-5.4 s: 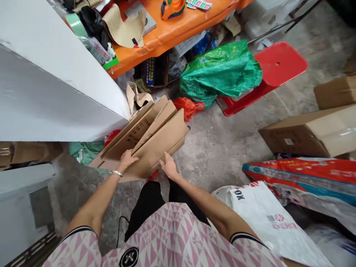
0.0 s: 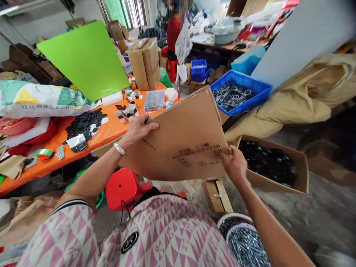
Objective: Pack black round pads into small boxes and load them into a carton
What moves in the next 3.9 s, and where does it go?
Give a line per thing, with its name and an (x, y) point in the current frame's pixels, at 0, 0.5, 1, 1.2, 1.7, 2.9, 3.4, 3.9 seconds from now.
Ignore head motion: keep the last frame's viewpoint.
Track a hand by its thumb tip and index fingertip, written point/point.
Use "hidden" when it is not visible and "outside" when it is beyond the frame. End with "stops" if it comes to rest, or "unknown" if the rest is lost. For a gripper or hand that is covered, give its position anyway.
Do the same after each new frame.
brown printed cardboard carton: (178, 141) (179, 144) (186, 150) (187, 148) (188, 146) (176, 168) (178, 166) (175, 156)
left hand: (157, 126)/(147, 127) (176, 130)/(172, 131) (179, 134)/(177, 135) (180, 136)/(179, 136) (183, 137)/(180, 135) (149, 169)/(147, 168) (148, 168)/(147, 166) (152, 164)/(150, 163)
right hand: (217, 152)/(223, 148) (156, 149)/(168, 141) (175, 158)/(178, 154) (177, 155)/(179, 152) (189, 146)/(188, 144) unknown

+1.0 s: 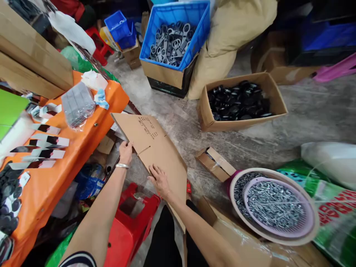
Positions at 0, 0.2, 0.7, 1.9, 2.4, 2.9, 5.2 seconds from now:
brown printed cardboard carton: (156, 156) (155, 153) (156, 148) (158, 189) (158, 189) (145, 183) (162, 161)
left hand: (133, 142)/(131, 145) (137, 145)/(136, 143) (143, 140)/(139, 137) (117, 234)/(116, 232) (115, 237)/(113, 230) (118, 221)/(119, 215) (114, 222)/(116, 210)
right hand: (149, 178)/(149, 168) (149, 171)/(149, 163) (157, 148)/(155, 145) unknown

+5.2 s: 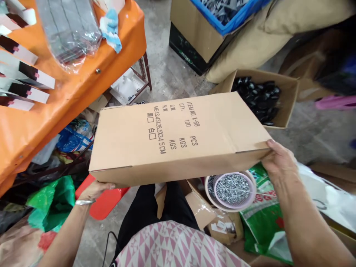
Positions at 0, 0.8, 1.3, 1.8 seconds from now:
brown printed cardboard carton: (178, 141) (192, 132) (169, 133) (139, 128)
left hand: (114, 186)/(115, 175) (116, 162)/(115, 156) (110, 159)/(110, 157) (79, 166)/(79, 161)
right hand: (263, 142)/(265, 140) (288, 160)/(287, 150) (261, 154)/(259, 148) (221, 139)/(222, 133)

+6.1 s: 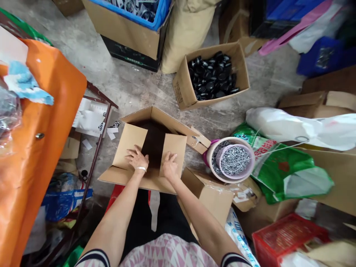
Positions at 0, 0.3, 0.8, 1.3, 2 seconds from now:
left hand: (148, 155)/(136, 146) (164, 154)/(144, 147) (167, 156)/(150, 147) (153, 166)/(154, 164) (133, 143)/(136, 140)
right hand: (164, 163)/(169, 152) (172, 161)/(170, 151) (156, 111)/(153, 109) (152, 153)/(148, 147) (153, 171)/(148, 165)

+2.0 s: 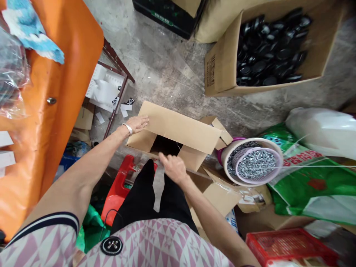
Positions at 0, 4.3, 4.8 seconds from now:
right hand: (165, 159)/(160, 151) (31, 238)/(25, 235) (26, 241)/(19, 236)

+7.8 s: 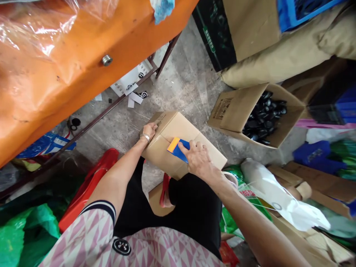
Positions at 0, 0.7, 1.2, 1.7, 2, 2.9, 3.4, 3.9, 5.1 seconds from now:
brown printed cardboard carton: (181, 142) (178, 145) (178, 146) (178, 145) (180, 144) (184, 144) (213, 152) (217, 155) (237, 168)
blue and orange tape dispenser: (180, 149) (189, 147) (196, 150) (235, 189) (224, 184) (226, 180) (232, 181) (223, 178) (241, 208)
left hand: (157, 126)/(158, 127) (165, 118)/(160, 125) (180, 132)/(175, 122) (186, 137)/(183, 121) (187, 137)/(184, 121) (187, 136)/(186, 121) (224, 171)/(222, 159) (216, 171)/(220, 157) (237, 189)/(238, 191)
right hand: (192, 161)/(182, 144) (193, 153)/(187, 142) (198, 152)/(192, 144) (241, 198)/(235, 185) (229, 193)/(225, 182) (230, 186)/(226, 176) (232, 179)/(224, 172) (226, 180)/(221, 174) (234, 215)/(255, 211)

